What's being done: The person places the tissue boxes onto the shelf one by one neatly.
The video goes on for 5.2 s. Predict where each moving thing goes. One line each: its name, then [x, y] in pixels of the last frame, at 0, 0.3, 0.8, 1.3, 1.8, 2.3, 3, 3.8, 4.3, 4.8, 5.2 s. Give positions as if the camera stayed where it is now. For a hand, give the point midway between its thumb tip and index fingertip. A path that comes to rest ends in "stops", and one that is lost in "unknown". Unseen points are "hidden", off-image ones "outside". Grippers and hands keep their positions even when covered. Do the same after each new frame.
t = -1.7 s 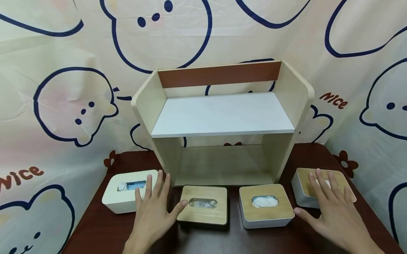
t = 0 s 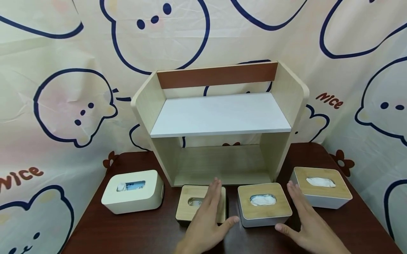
small white tissue box with bamboo lid: [264, 205] [264, 205] [264, 205] [264, 205] [264, 204] [264, 204] [262, 198] [255, 179] [250, 171] [248, 167] [247, 165]
left hand: [225, 197] [232, 199] [240, 203] [243, 209] [241, 209] [240, 209] [237, 202] [230, 182] [228, 173] [227, 168] [226, 167]
right hand: [277, 202] [276, 204] [276, 206] [277, 207] [277, 207] [278, 208] [277, 202] [269, 182] [264, 174] [261, 169] [259, 167]

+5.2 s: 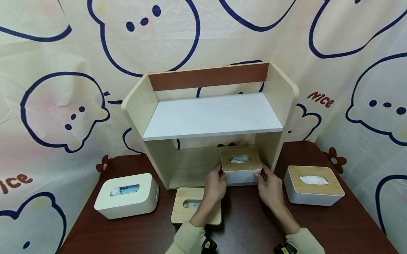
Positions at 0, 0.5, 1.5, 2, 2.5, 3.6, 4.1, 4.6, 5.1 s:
black tissue box with wooden lid: [193, 206] [193, 206] [193, 206] [193, 206] [193, 206] [196, 207] [196, 208] [194, 202] [193, 186]
left hand: [221, 167] [221, 167] [211, 167] [191, 178] [180, 188] [174, 209] [174, 211] [173, 207] [172, 191]
right hand: [254, 167] [253, 167] [254, 167] [239, 181] [222, 195] [212, 212] [212, 212] [211, 206] [210, 188]

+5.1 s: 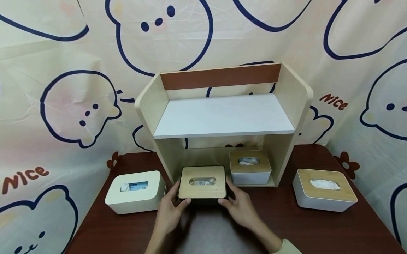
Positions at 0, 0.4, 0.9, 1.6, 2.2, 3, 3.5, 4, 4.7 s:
black tissue box with wooden lid: [202, 185] [202, 176] [203, 172] [202, 168] stops
left hand: [180, 189] [180, 181] [182, 175] [182, 170] [182, 170] [184, 172] [181, 179] [161, 184] [110, 196]
right hand: [218, 188] [217, 178] [217, 174] [216, 170] [216, 169] [215, 174] [213, 181] [202, 184] [182, 190]

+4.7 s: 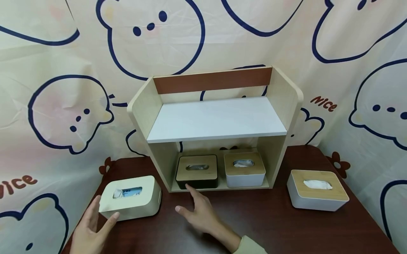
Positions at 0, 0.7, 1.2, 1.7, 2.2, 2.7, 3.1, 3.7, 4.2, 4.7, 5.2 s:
cream plastic tissue box: [130, 198] [130, 198] [128, 198] [129, 199] [134, 205] [142, 207] [152, 207] [169, 202] [181, 197] [191, 194] [192, 189]
left hand: [103, 202] [96, 206] [96, 207] [109, 203] [109, 213] unknown
right hand: [177, 194] [160, 200] [148, 200] [146, 200] [153, 202] [164, 203] [173, 204] [190, 200] [201, 196] [212, 194] [214, 189]

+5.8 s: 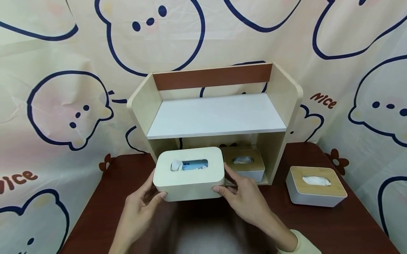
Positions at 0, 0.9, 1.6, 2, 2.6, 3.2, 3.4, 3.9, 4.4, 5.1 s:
cream plastic tissue box: [189, 174] [180, 154] [176, 130] [179, 114] [180, 106] stops
left hand: [158, 178] [144, 159] [139, 135] [144, 117] [145, 107] [146, 107] [146, 108] [147, 131] [177, 167] [214, 187]
right hand: [213, 174] [208, 151] [205, 127] [205, 111] [204, 101] [202, 102] [203, 103] [218, 120] [241, 163] [267, 190]

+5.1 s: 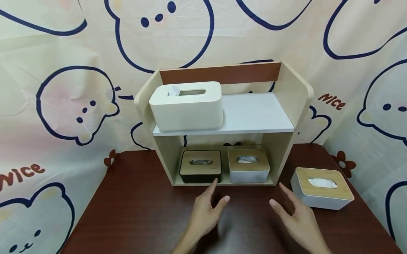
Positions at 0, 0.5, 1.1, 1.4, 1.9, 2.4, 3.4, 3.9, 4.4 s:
long white tissue box with bamboo lid: [322, 188] [322, 188] [322, 188] [322, 188] [322, 188] [323, 189] [324, 195] [323, 197] [310, 198]
left hand: [219, 186] [243, 191] [269, 200] [279, 200] [294, 199] [301, 194] [299, 192] [295, 192] [279, 192]
right hand: [272, 191] [289, 196] [315, 209] [333, 211] [339, 203] [338, 194] [340, 202] [340, 200] [327, 200]

